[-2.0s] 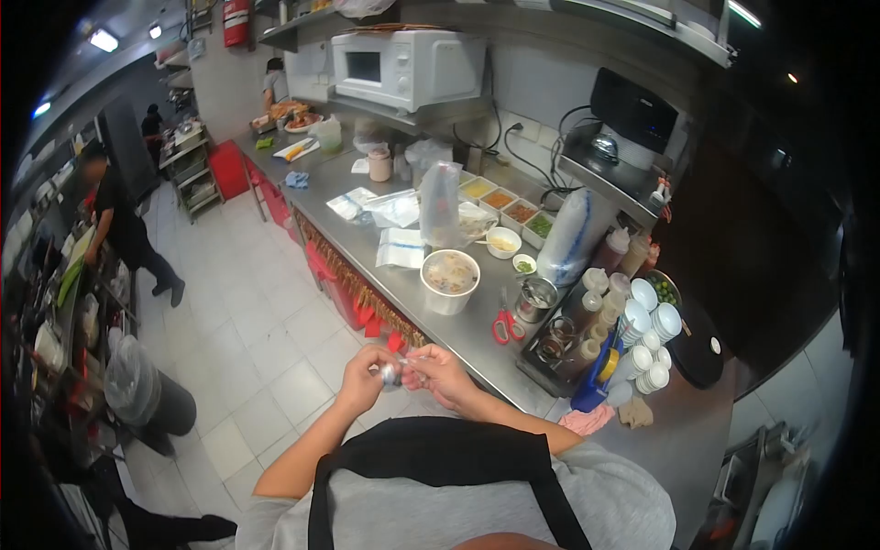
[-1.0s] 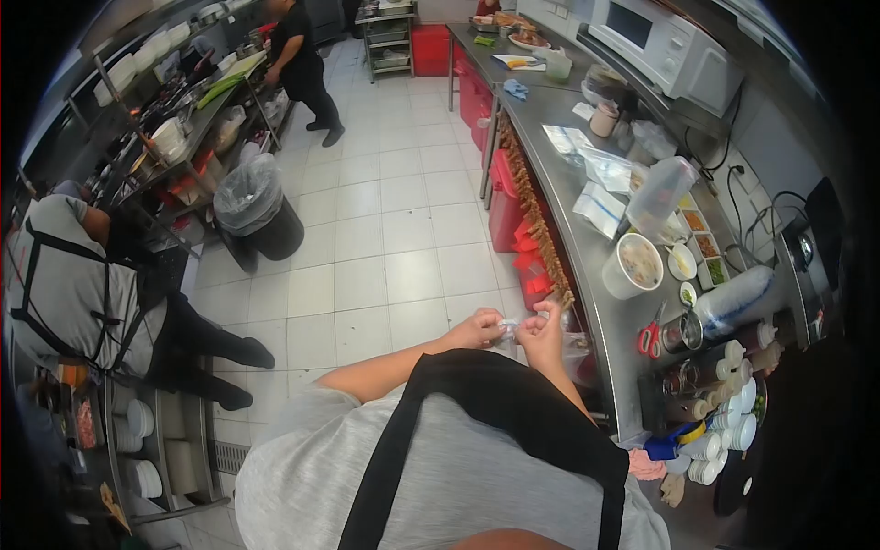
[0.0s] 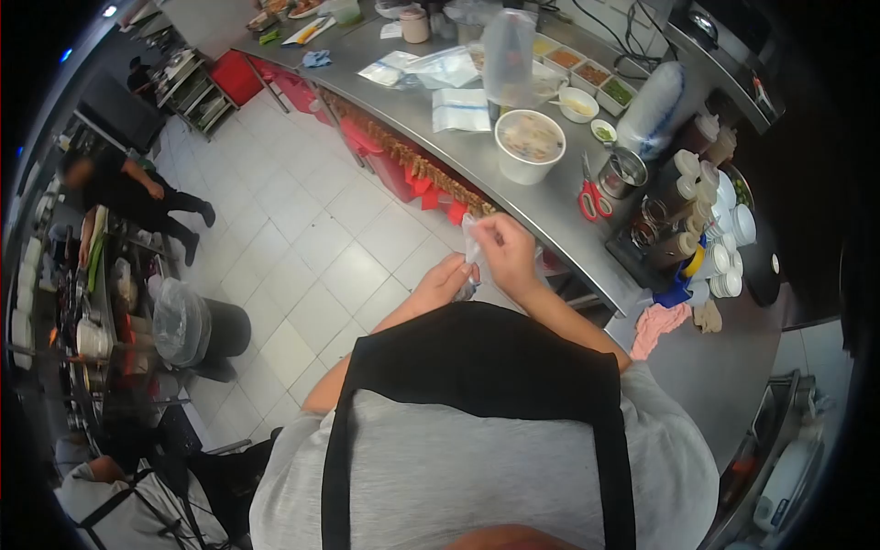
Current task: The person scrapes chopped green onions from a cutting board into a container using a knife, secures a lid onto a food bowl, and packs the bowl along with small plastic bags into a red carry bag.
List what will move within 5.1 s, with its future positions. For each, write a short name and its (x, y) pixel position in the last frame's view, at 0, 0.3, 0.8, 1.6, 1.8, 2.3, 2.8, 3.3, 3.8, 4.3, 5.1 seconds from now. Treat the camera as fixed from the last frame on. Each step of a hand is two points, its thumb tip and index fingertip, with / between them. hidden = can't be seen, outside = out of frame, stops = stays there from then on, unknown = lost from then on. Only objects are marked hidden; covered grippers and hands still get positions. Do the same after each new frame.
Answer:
small clear knotted bag with lime: (472, 258) (528, 125) stops
red carry bag: hidden hidden hidden hidden hidden hidden hidden (502, 239) (489, 232) (489, 233) (429, 222)
left hand: (468, 270)/(475, 279) (524, 139)/(517, 136) (435, 135)/(420, 128) (366, 294)/(365, 299) (371, 303)/(371, 309) (342, 355)/(343, 360) (374, 372)/(375, 376) (379, 382)/(380, 387) (469, 250)/(472, 258) (483, 246)/(484, 243) (440, 237)/(432, 222)
right hand: (477, 233)/(479, 234) (568, 162)/(574, 147) (550, 217)/(550, 213) (454, 256)/(460, 254) (446, 261)/(451, 260) (511, 240)/(521, 240) (533, 244)/(541, 244) (483, 251)/(486, 252) (480, 256)/(484, 257) (493, 248)/(494, 242) (450, 211)/(452, 210)

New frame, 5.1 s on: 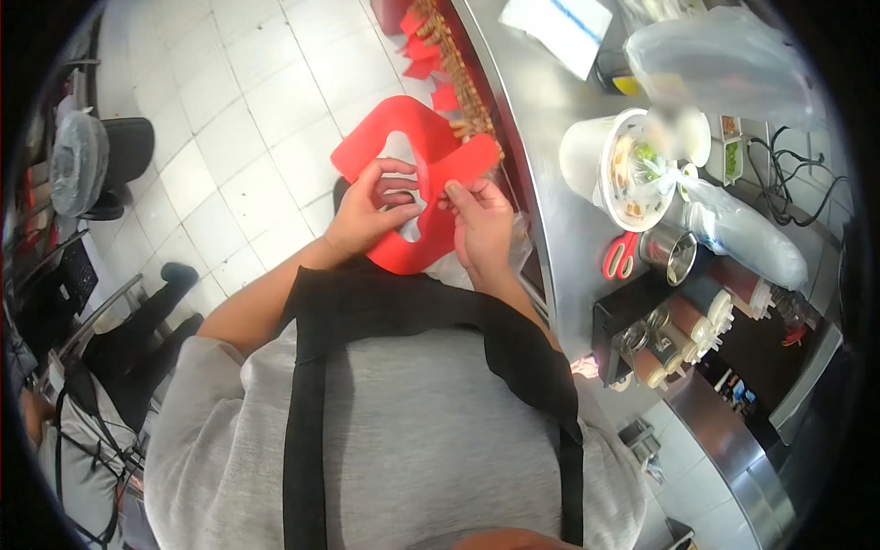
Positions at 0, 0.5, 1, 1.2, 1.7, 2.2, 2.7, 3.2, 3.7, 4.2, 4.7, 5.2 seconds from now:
red carry bag: (410, 179) (329, 150) (340, 153) (314, 192) (278, 214) (283, 199) (319, 155) (309, 148) (358, 154) (324, 188) (352, 146) (334, 174)
second red carry bag: hidden hidden (426, 177) (386, 221) (471, 185) hidden hidden hidden hidden hidden hidden hidden
left hand: (415, 211)/(414, 172) (331, 154)/(339, 146) (218, 107)/(233, 95) (244, 119)/(250, 108) (261, 226)/(254, 218) (256, 192)/(250, 192) (335, 151)/(328, 142) (326, 170)/(332, 148) (337, 124)/(354, 125) (316, 65)/(336, 48) (297, 142)/(308, 119) (275, 148)/(268, 104)
right hand: (453, 186)/(456, 182) (367, 162)/(362, 160) (450, 188)/(446, 146) (389, 267)/(383, 244) (510, 192)/(512, 193) (499, 190)/(511, 194) (453, 198)/(473, 191) (357, 170)/(381, 127) (461, 188)/(452, 171) (450, 261)/(487, 197) (400, 207)/(419, 161) (379, 236)/(401, 134)

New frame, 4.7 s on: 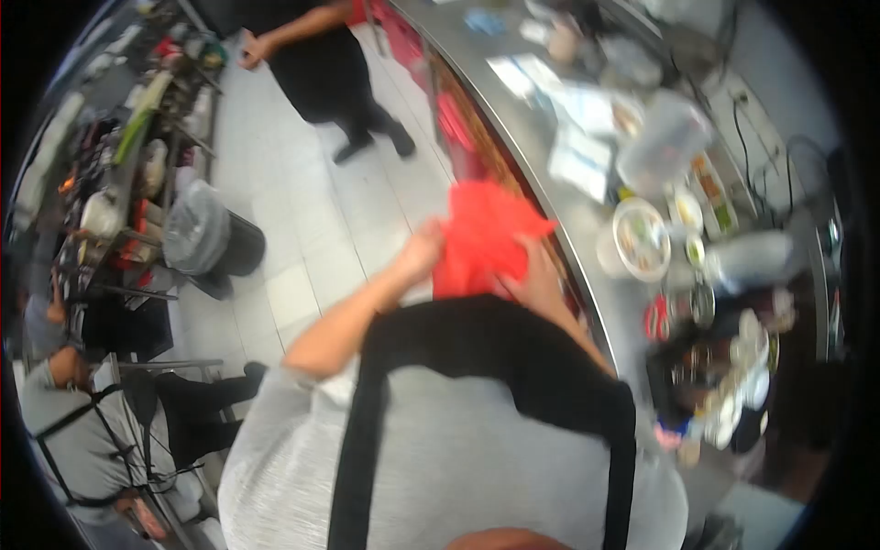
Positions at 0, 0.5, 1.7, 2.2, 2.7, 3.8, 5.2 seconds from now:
small clear knotted bag with lime: (649, 241) (649, 241) (649, 241) (649, 241) (672, 320) (654, 237) (654, 237)
white lidded food bowl: (637, 241) (637, 241) (637, 241) (640, 273) (642, 318) (647, 240) (647, 240)
red carry bag: (484, 236) (466, 263) (480, 267) (553, 202) (632, 257) (630, 263) (626, 251)
left hand: (450, 236)/(456, 225) (419, 251)/(416, 222) (401, 282)/(418, 240) (479, 200)/(493, 146) (579, 258)/(609, 225) (609, 255)/(633, 198) (449, 122)/(460, 106)
right hand: (510, 266)/(520, 238) (499, 283)/(508, 231) (631, 290)/(635, 290) (647, 297)/(641, 293) (671, 363)/(668, 350) (640, 281)/(634, 272) unknown

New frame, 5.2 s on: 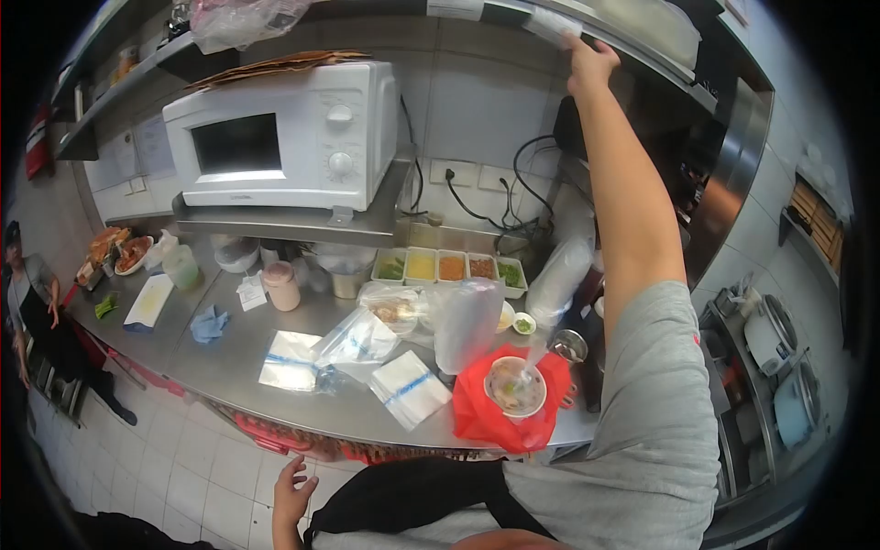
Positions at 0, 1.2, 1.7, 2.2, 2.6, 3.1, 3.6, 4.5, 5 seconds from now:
red carry bag: (509, 403) (509, 403) (509, 403) (509, 403) (509, 401) (533, 382) (569, 392) (733, 386) (712, 373)
white paper order slip: (553, 26) (544, 410) (542, 392) (539, 396) (539, 399) hidden hidden hidden hidden
left hand: (316, 483)/(301, 459) (521, 396)/(530, 385) (515, 389)/(526, 379) (509, 413)/(523, 402) (485, 454)/(498, 448) (484, 365)/(483, 359) (617, 390)/(643, 357) (624, 539)/(622, 533) (731, 365)/(729, 354)
right hand: (555, 32)/(589, 41) (558, 403)/(547, 401) (555, 388)/(543, 386) (550, 391)/(539, 385) (561, 375)/(564, 373) (632, 332)/(610, 305) (627, 303)/(590, 312) (776, 355)/(765, 331) (751, 358)/(742, 334)

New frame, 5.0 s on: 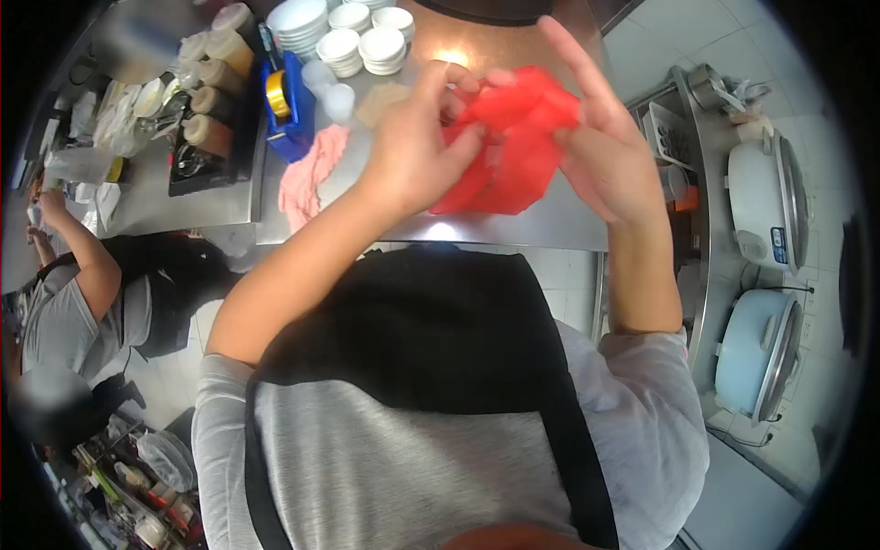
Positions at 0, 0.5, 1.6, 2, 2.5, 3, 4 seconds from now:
red carry bag: (506, 144) (481, 176) (513, 151) (538, 90) (516, 53) stops
left hand: (476, 135)/(471, 96) (407, 181)/(407, 160) (470, 174)/(502, 110) (245, 222)/(231, 201) (83, 120)/(84, 119) (73, 111)/(79, 113) (279, 457)/(279, 456)
right hand: (562, 146)/(545, 39) (624, 254)/(608, 155) (625, 103)/(584, 55) outside (631, 15)/outside outside (143, 441)/(140, 435)

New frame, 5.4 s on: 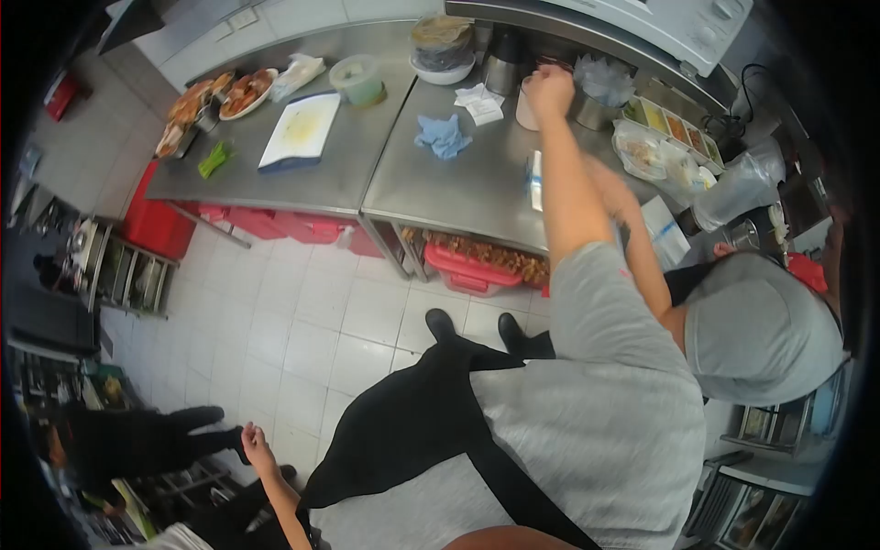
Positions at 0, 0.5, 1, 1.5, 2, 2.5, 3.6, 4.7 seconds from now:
clear packet with white napkin and cutlery: hidden hidden hidden hidden (452, 183) (591, 490) hidden (832, 333)
left hand: (257, 429)/(251, 423) (300, 368)/(296, 361) (271, 310)/(270, 303) (282, 308)/(281, 299) (353, 232)/(365, 201) (559, 492)/(574, 480) (768, 498)/(772, 494) (819, 272)/(818, 266)
right hand: (537, 71)/(540, 68) (578, 39)/(593, 29) (565, 45)/(578, 43) (600, 22)/(602, 16) (504, 193)/(494, 188) (590, 521)/(592, 498) (601, 549)/outside (834, 341)/(835, 338)

